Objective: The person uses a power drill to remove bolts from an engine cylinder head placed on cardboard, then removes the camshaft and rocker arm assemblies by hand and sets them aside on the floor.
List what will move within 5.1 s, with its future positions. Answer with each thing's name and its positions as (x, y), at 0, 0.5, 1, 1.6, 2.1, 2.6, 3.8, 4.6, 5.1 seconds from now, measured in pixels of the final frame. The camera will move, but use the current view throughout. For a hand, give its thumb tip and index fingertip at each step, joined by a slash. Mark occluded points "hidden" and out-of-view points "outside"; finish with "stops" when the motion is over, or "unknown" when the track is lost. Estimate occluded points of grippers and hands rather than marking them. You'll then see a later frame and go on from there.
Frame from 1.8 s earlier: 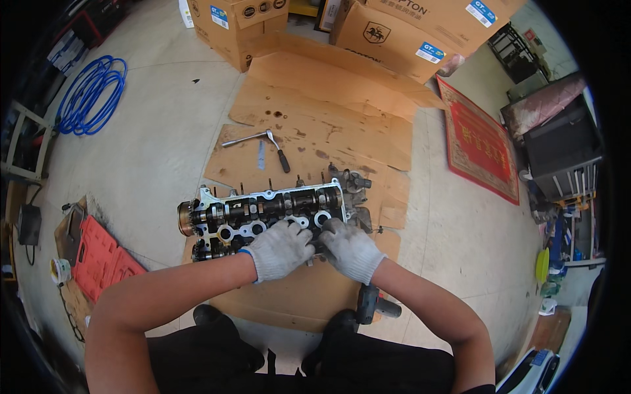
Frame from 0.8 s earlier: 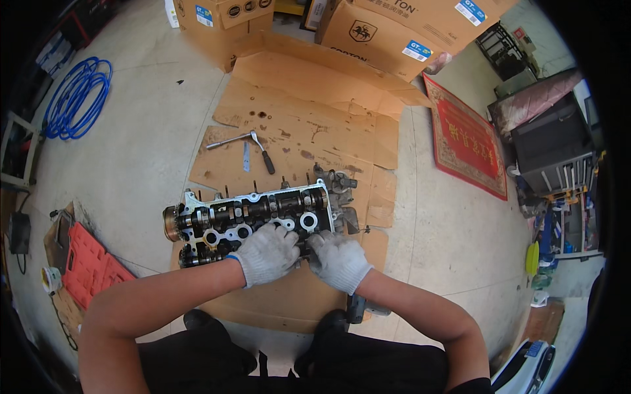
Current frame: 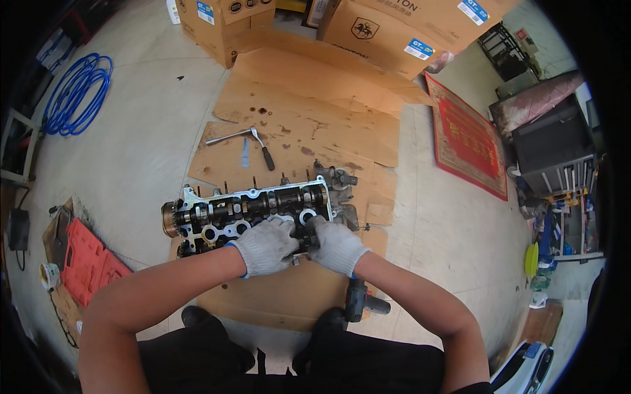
metal camshaft bearing cap: hidden hidden hidden (322, 224) (267, 155) (248, 165) (281, 144) stops
left hand: (286, 261)/(284, 249) (288, 263)/(282, 250) (288, 263)/(279, 251) (281, 238)/(273, 228) (239, 164)/(230, 158) (239, 173)/(241, 160) (251, 143)/(246, 132) (166, 373)/(152, 335) (202, 363)/(190, 326)
right hand: (309, 250)/(313, 228) (309, 238)/(314, 227) (311, 249)/(311, 231) (324, 239)/(324, 219) (271, 163)/(271, 153) (253, 170)/(253, 159) (297, 192)/(299, 171) (242, 273)/(237, 250) (243, 273)/(242, 247)

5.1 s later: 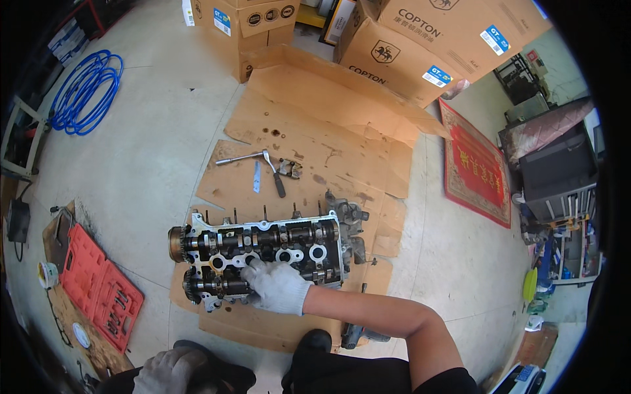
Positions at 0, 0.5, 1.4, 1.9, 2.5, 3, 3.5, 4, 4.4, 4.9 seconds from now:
left hand: (210, 391)/(199, 357) (214, 390)/(205, 357) (216, 393)/(206, 358) (212, 391)/(201, 357) (213, 388)/(202, 355) (211, 387)/(199, 353) (224, 391)/(216, 360) outside/(242, 366) (242, 331)/(231, 304) (239, 286)/(244, 273)
right hand: (249, 300)/(250, 275) (253, 300)/(253, 288) (255, 296)/(249, 277) (252, 302)/(247, 281) (249, 303)/(247, 288) (248, 297)/(251, 273) (249, 297)/(256, 272) (250, 299)/(259, 274) (257, 298)/(256, 269) (242, 302)/(249, 289)

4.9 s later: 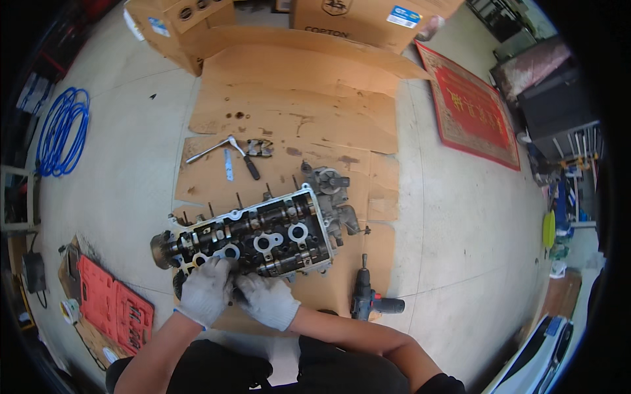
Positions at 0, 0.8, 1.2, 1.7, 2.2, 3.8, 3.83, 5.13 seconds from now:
metal camshaft bearing cap: hidden hidden hidden (178, 238) (228, 188) (278, 150) stops
left hand: (229, 280)/(232, 265) (242, 289)/(233, 274) (239, 288)/(232, 276) (179, 217)/(177, 218) (220, 160)/(251, 169) (213, 302)/(201, 268) (214, 303)/(205, 269) (197, 283)/(203, 271)
right hand: (237, 295)/(242, 280) (251, 280)/(250, 260) (252, 275)/(251, 256) (251, 283)/(249, 260) (248, 285)/(245, 262) (248, 285)/(245, 267) (248, 285)/(245, 267) (209, 301)/(209, 292)

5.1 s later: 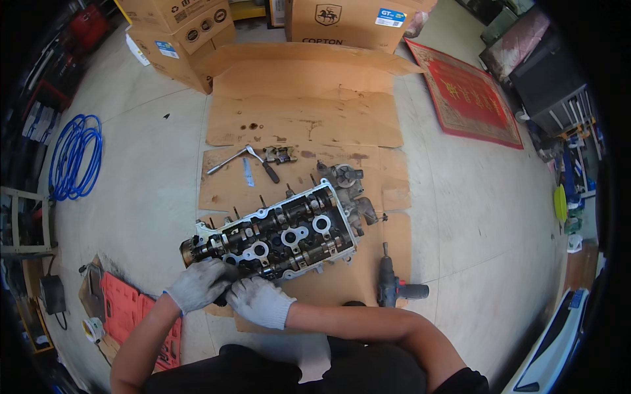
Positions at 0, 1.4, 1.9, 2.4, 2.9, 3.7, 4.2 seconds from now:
metal camshaft bearing cap: hidden hidden (213, 231) (295, 146) (299, 151) stops
metal camshaft bearing cap: (218, 242) hidden hidden hidden hidden (203, 217) (300, 146)
left hand: (227, 285)/(232, 273) (245, 292)/(233, 285) (234, 236)/(219, 233) (301, 162)/(289, 141) (227, 235)/(219, 218) (217, 229)/(203, 206) (297, 165)/(288, 144)
right hand: (239, 303)/(238, 294) (271, 275)/(264, 262) (269, 278)/(262, 265) (264, 289)/(255, 270) (270, 288)/(264, 273) (285, 306)/(278, 293) (281, 305)/(272, 288)

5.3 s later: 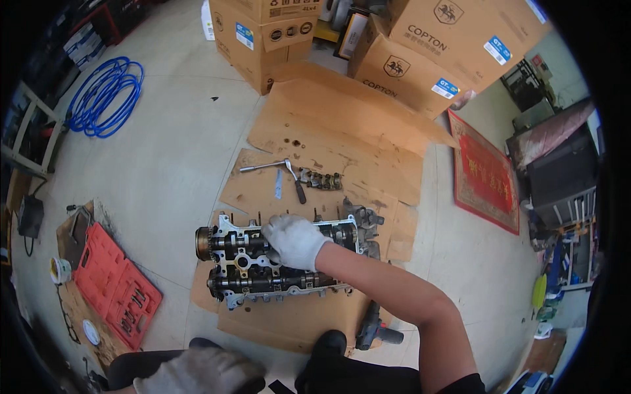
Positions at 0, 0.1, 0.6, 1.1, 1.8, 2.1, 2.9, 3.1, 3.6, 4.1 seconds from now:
metal camshaft bearing cap: (270, 236) (273, 239) (274, 233) (274, 236) (273, 234) (267, 234) (347, 168) (349, 178) (354, 182) (351, 185)
left hand: outside/(253, 364) (245, 385)/(237, 346) (251, 368)/(246, 331) (253, 379)/(251, 339) (254, 387)/(253, 349) (259, 388)/(255, 347) (232, 383)/(221, 342) (198, 369)/(175, 328) (187, 361)/(179, 325) (193, 364)/(182, 327)
right hand: (273, 257)/(271, 232) (274, 255)/(276, 232) (272, 237)/(278, 231) (273, 254)/(276, 241) (277, 244)/(285, 236) (273, 244)/(281, 235) (343, 177)/(353, 171) (352, 187)/(356, 179) (353, 178)/(361, 167) (349, 186)/(356, 180)

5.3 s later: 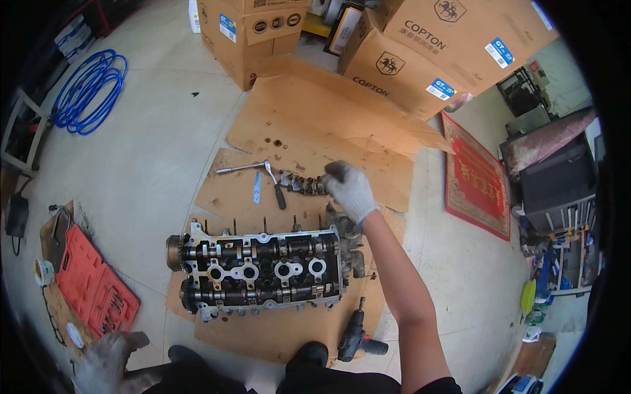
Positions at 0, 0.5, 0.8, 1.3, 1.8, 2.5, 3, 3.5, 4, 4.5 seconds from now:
metal camshaft bearing cap: (283, 247) (280, 243) (279, 241) (276, 238) (280, 245) (275, 244) (273, 245) (273, 246) (270, 242) (337, 163)
left hand: (164, 382)/(138, 344) (168, 384)/(146, 344) (171, 384)/(149, 346) (174, 381)/(151, 342) (172, 376)/(153, 338) (180, 374)/(161, 335) (187, 376)/(173, 335) (198, 365)/(188, 327) (254, 208)/(244, 195) (257, 212)/(250, 207)
right hand: (326, 176)/(328, 170) (275, 262)/(280, 237) (275, 245)/(281, 234) (277, 251)/(275, 237) (284, 265)/(280, 252) (273, 255)/(277, 243) (274, 258)/(278, 242) (272, 255)/(281, 243) (271, 254)/(276, 242) (293, 206)/(305, 203)

